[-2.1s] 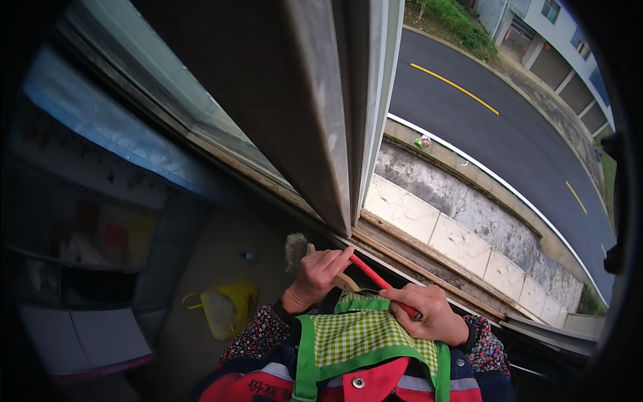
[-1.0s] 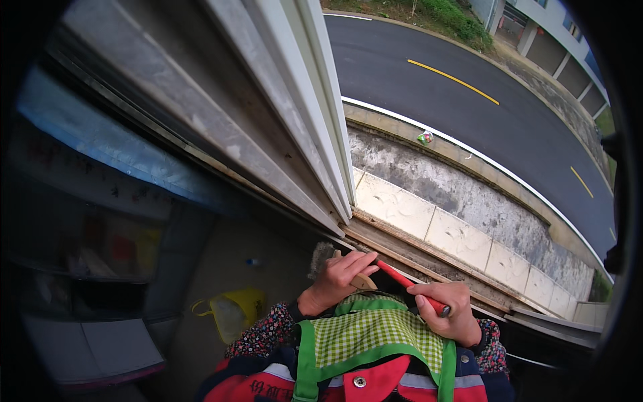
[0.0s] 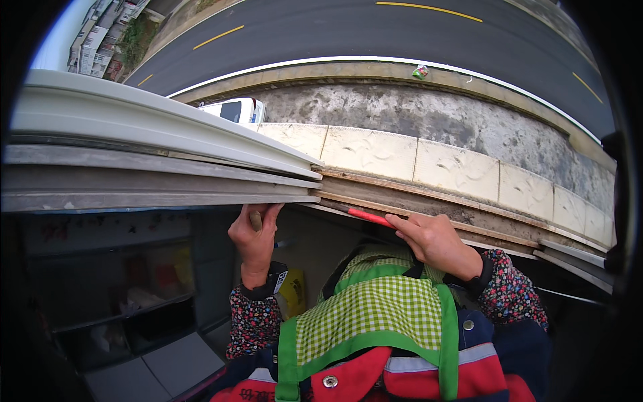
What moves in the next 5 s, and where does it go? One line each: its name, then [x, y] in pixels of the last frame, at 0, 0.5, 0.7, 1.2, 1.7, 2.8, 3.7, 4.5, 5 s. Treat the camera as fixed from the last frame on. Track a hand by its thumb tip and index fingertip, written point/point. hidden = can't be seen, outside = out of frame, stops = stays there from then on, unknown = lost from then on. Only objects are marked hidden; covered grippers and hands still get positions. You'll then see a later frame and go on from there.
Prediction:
red-handled metal chisel: [382, 220] [376, 215] [448, 241] [493, 264] [386, 233] [383, 233] [329, 227] [350, 229] [366, 233]
wooden-handled brush: [256, 220] [258, 219] [257, 220] [346, 235] [318, 245] [311, 251] [252, 246] [277, 249] [287, 249]
left hand: [276, 203]/[268, 199] [279, 202]/[271, 202] [276, 204]/[272, 205] [371, 221]/[372, 207] [370, 245]/[369, 224] [336, 240]/[341, 232] [278, 235]/[282, 227] [309, 236]/[309, 230] [322, 240]/[327, 233]
right hand: [400, 237]/[389, 219] [413, 234]/[380, 211] [485, 266]/[461, 239] [503, 274]/[506, 267] [385, 209]/[401, 219] [385, 216]/[396, 224] [332, 219]/[343, 221] [347, 219]/[355, 219] [370, 224]/[372, 220]

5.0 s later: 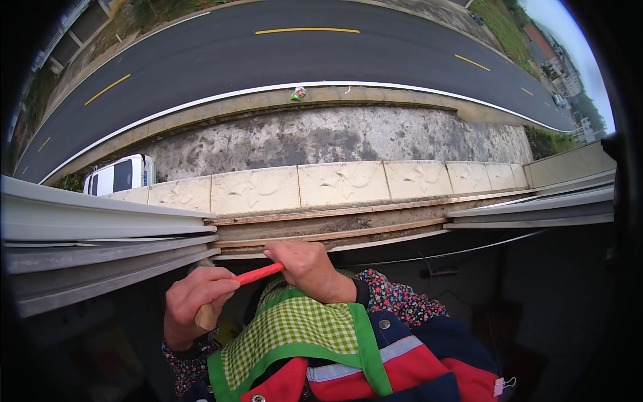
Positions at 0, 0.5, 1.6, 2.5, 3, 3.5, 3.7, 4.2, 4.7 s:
red-handled metal chisel: [271, 269] [265, 270] [396, 230] [404, 257] [418, 253] [397, 248] [436, 244] [373, 241] [362, 221]
wooden-handled brush: [205, 307] [200, 308] [217, 279] [239, 266] [237, 267] [233, 265] [235, 263] [235, 264] [231, 260]
left hand: [233, 289]/[234, 282] [226, 286]/[226, 280] [231, 261]/[234, 251] [251, 255]/[252, 248] [252, 256]/[252, 248] [249, 254]/[250, 245] [249, 252]/[251, 245] [248, 253]/[249, 244] [244, 248]/[247, 241]
right hand: [273, 259]/[274, 254] [263, 262]/[267, 257] [366, 219]/[350, 223] [378, 258]/[362, 259] [402, 244]/[389, 245] [372, 242]/[359, 245] [415, 235]/[401, 237] [344, 237]/[332, 242] [334, 213]/[321, 215]

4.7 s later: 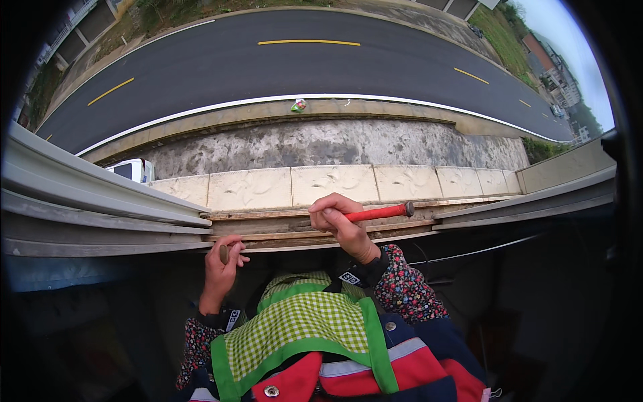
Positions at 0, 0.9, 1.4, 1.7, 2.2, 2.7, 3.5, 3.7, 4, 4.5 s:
red-handled metal chisel: [350, 218] [405, 220] [238, 264] [275, 248] [253, 252] [260, 248] [270, 243] [320, 236] [296, 238] [317, 233]
wooden-handled brush: [224, 255] [229, 260] [195, 285] [222, 270] [201, 280] [205, 270] [215, 269] [274, 258] [243, 257] [267, 245]
left hand: [237, 245]/[241, 238] [242, 248]/[244, 241] [208, 284]/[205, 271] [243, 252]/[246, 254] [222, 253]/[221, 261] [230, 247]/[231, 251] [240, 250]/[241, 248] [295, 249]/[295, 239] [275, 244]/[275, 236] [293, 241]/[293, 230]
right hand: [323, 210]/[310, 211] [390, 208]/[378, 212] [248, 260]/[244, 247] [283, 243]/[267, 219] [265, 249]/[258, 235] [270, 246]/[265, 233] [277, 244]/[272, 231] [324, 231]/[324, 222] [304, 234]/[304, 224] [320, 229]/[321, 221]

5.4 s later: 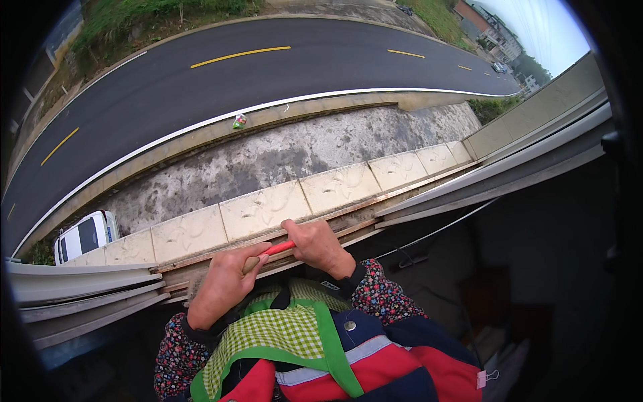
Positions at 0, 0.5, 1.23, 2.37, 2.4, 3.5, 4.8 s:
red-handled metal chisel: [289, 244] [310, 235] [302, 240] [229, 266] [225, 268] [232, 283] [240, 268]
wooden-handled brush: [233, 271] [256, 264] [246, 269] [170, 299] [168, 300] [186, 326] [192, 307]
left hand: [262, 259]/[264, 248] [280, 256]/[283, 243] [276, 260]/[278, 245] [204, 279]/[203, 270] [200, 277]/[198, 269] [212, 304]/[210, 291] [214, 289]/[216, 276]
right hand: [290, 238]/[290, 233] [302, 232]/[302, 224] [300, 236]/[299, 228] [226, 264]/[223, 255] [224, 265]/[220, 256] [238, 279]/[233, 272] [241, 260]/[240, 253]

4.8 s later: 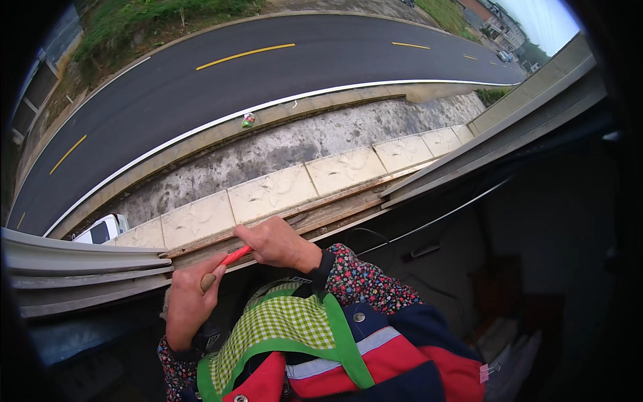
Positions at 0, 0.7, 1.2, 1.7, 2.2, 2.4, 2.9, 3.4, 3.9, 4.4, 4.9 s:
red-handled metal chisel: [247, 249] [264, 246] [242, 257] [282, 225] [376, 187] [332, 203] [329, 206] [298, 217] [348, 217] [354, 223] [351, 214]
wooden-handled brush: [198, 287] [213, 280] [193, 292] [228, 260] [180, 280] [195, 281] [206, 276] stops
left hand: [221, 269]/[223, 256] [240, 267]/[241, 253] [226, 276]/[229, 261] [247, 238]/[249, 219] [188, 263]/[192, 256] [204, 266]/[203, 254] [213, 267]/[210, 252] stops
right hand: [249, 244]/[248, 237] [267, 244]/[265, 235] [252, 253]/[248, 243] [281, 225]/[271, 214] [383, 159]/[373, 150] [345, 171]/[335, 161] [340, 176]/[333, 166] [296, 205]/[285, 199] [362, 206]/[349, 219] [366, 207]/[352, 218] [361, 195]/[349, 210]

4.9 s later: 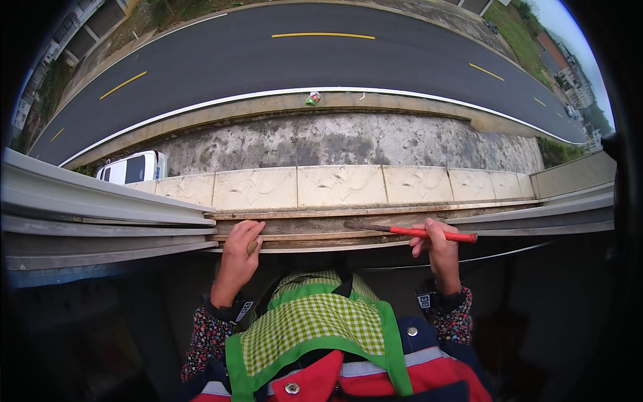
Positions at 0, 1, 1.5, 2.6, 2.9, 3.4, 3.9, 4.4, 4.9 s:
red-handled metal chisel: [412, 231] [380, 221] [376, 238] [401, 230] [415, 230] [399, 222] [335, 219] [267, 224] [282, 227]
wooden-handled brush: [250, 248] [250, 247] [255, 245] [253, 246] [253, 247] [255, 246] [259, 280] [233, 292] [227, 285]
left hand: [260, 240]/[262, 224] [260, 240]/[263, 223] [262, 239]/[264, 223] [261, 239]/[263, 224] [261, 238]/[264, 224] [262, 238]/[264, 224] [281, 267]/[287, 250] [247, 277]/[251, 267] [240, 269]/[244, 258]
right hand: [428, 216]/[411, 226] [393, 210]/[378, 222] [367, 224]/[382, 244] [419, 217]/[402, 222] [427, 215]/[411, 224] [408, 208]/[395, 221] [344, 208]/[333, 219] [267, 215]/[258, 225] [281, 220]/[275, 229]

